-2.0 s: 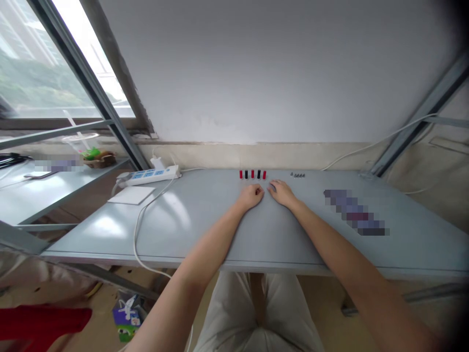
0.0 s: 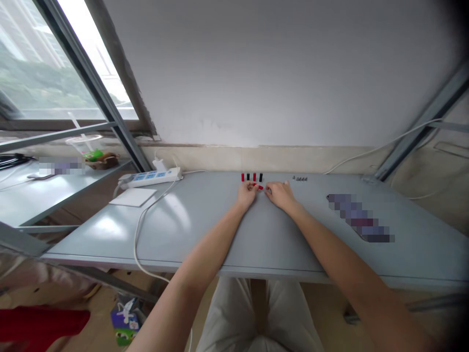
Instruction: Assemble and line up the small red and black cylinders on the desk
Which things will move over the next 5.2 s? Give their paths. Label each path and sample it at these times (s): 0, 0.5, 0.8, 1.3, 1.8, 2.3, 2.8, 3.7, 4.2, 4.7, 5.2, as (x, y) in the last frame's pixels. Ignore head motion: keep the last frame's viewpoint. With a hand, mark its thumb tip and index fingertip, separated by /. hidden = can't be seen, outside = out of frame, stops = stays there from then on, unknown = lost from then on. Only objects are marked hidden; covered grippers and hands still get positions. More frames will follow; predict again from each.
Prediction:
small red cylinder: (259, 187) (261, 188) (263, 189) (273, 176) stops
small black cylinder: (261, 177) (261, 177) (261, 177) (261, 177) (261, 177) (261, 177) (262, 179) (264, 183) (262, 183) (262, 186) (264, 189)
left hand: (258, 185)/(259, 186) (263, 191)/(264, 190) (264, 191)/(265, 190) (262, 194)/(265, 195) (262, 194)/(266, 195) (262, 194)/(266, 196) (261, 188)/(260, 170) (261, 185)/(262, 183) (258, 184)/(259, 183) (258, 186)/(259, 184) (267, 191)/(266, 189)
right hand: (267, 192)/(266, 191) (264, 192)/(261, 192) (263, 193)/(263, 195) (273, 179)/(273, 180) (272, 180)/(272, 181) (275, 181)/(274, 183) (277, 187)/(276, 191) (270, 179)/(270, 189) (269, 184)/(269, 182) (276, 188)/(275, 188) (266, 194)/(266, 194)

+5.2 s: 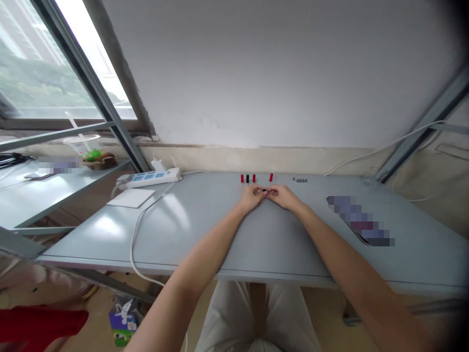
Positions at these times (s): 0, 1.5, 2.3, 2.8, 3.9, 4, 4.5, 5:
small black cylinder: (264, 191) (271, 180) stops
small red cylinder: (254, 178) (254, 178) (259, 181) (262, 183) (262, 189) stops
left hand: (267, 193)/(266, 191) (265, 195)/(267, 198) (258, 189)/(255, 172) (258, 182)/(260, 181) (257, 188)/(260, 186) (257, 188)/(259, 186) (264, 189)/(261, 187) (262, 191)/(261, 190)
right hand: (266, 196)/(265, 196) (275, 185)/(276, 185) (274, 190)/(274, 194) (274, 184)/(274, 186) (267, 190)/(267, 190) (268, 191)/(267, 189) (268, 192)/(267, 190) (278, 190)/(278, 189)

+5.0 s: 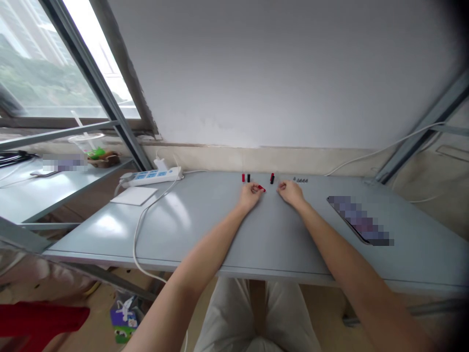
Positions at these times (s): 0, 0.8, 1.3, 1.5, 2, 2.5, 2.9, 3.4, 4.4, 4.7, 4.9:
small red cylinder: (262, 189) (270, 181) stops
small black cylinder: (248, 178) (248, 178) (248, 178) (248, 178) (249, 178) (249, 178) (252, 181) (259, 185) (255, 183) (253, 182) (262, 186)
left hand: (263, 190)/(262, 189) (270, 185)/(270, 185) (270, 186)/(270, 186) (271, 186)/(270, 186) (251, 188)/(251, 171) (250, 187)/(248, 170) (249, 181)/(251, 180) (254, 186)/(258, 183) (260, 186)/(258, 186) (257, 184)/(254, 185) (264, 190)/(261, 190)
right hand: (279, 190)/(278, 188) (277, 188)/(277, 188) (277, 187)/(277, 188) (276, 187)/(277, 187) (277, 188)/(276, 187) (276, 187)/(277, 187) (276, 187)/(277, 186) (264, 182)/(264, 191) (265, 192)/(265, 190) (280, 192)/(278, 191) (282, 190)/(282, 191)

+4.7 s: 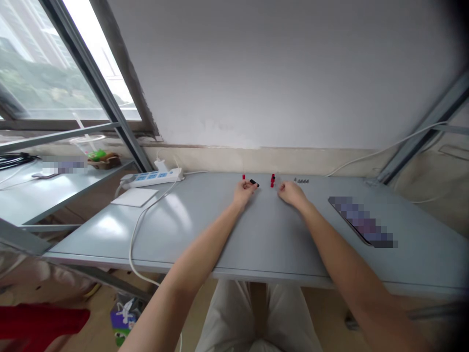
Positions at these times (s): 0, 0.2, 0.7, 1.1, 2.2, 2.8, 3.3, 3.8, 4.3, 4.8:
small black cylinder: (254, 183) (263, 187) (271, 184) stops
small red cylinder: (244, 177) (244, 177) (244, 177) (244, 177) (247, 181) (263, 188) (257, 187) (260, 187) (262, 186) (270, 187)
left hand: (258, 185)/(255, 186) (264, 192)/(262, 191) (272, 188)/(270, 189) (272, 190)/(271, 191) (245, 179)/(248, 182) (260, 184)/(263, 186) (253, 184)/(257, 184) (261, 189)/(262, 186) (263, 186)/(261, 187) (271, 190)/(270, 190)
right hand: (281, 193)/(279, 192) (283, 191)/(283, 192) (278, 190)/(279, 192) (278, 190)/(279, 190) (277, 190)/(279, 191) (266, 184)/(267, 194) (265, 189)/(269, 192) (269, 194)/(269, 193) (278, 193)/(277, 193) (277, 193)/(279, 193)

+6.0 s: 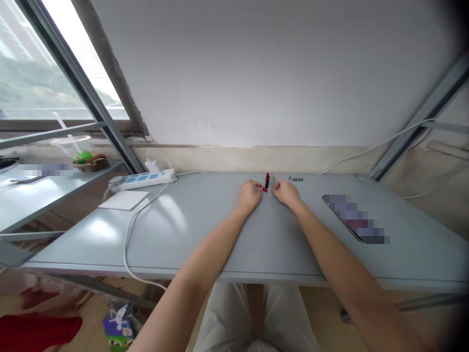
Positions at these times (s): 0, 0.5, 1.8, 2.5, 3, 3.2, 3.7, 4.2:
small red cylinder: (265, 190) (266, 187) (255, 179) (235, 180) stops
left hand: (262, 188)/(263, 188) (263, 185)/(261, 187) (258, 182)/(255, 183) (236, 186)/(234, 186) (251, 182)/(245, 169) (266, 189)/(267, 175) (260, 188)/(259, 187) (257, 187)/(256, 185)
right hand: (274, 190)/(275, 190) (283, 193)/(279, 191) (268, 193)/(268, 191) (277, 192)/(278, 193) (273, 191)/(277, 188) stops

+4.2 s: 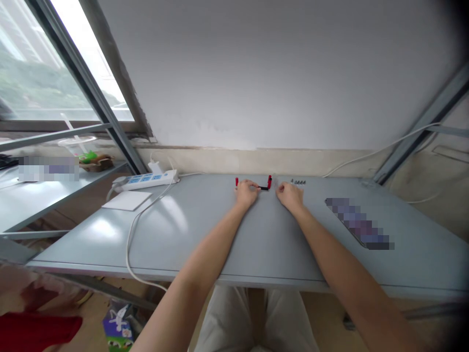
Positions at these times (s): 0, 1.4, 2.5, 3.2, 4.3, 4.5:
small black cylinder: (264, 188) (269, 189) (262, 189) (243, 182) stops
left hand: (260, 189)/(258, 188) (266, 187)/(263, 186) (238, 174)/(239, 174) (229, 180)/(232, 182) (267, 195)/(270, 181) (267, 191)/(270, 184)
right hand: (278, 191)/(279, 191) (276, 193)/(275, 191) (263, 197)/(264, 199) (243, 189)/(244, 187) (274, 198)/(273, 193) (273, 197)/(272, 193)

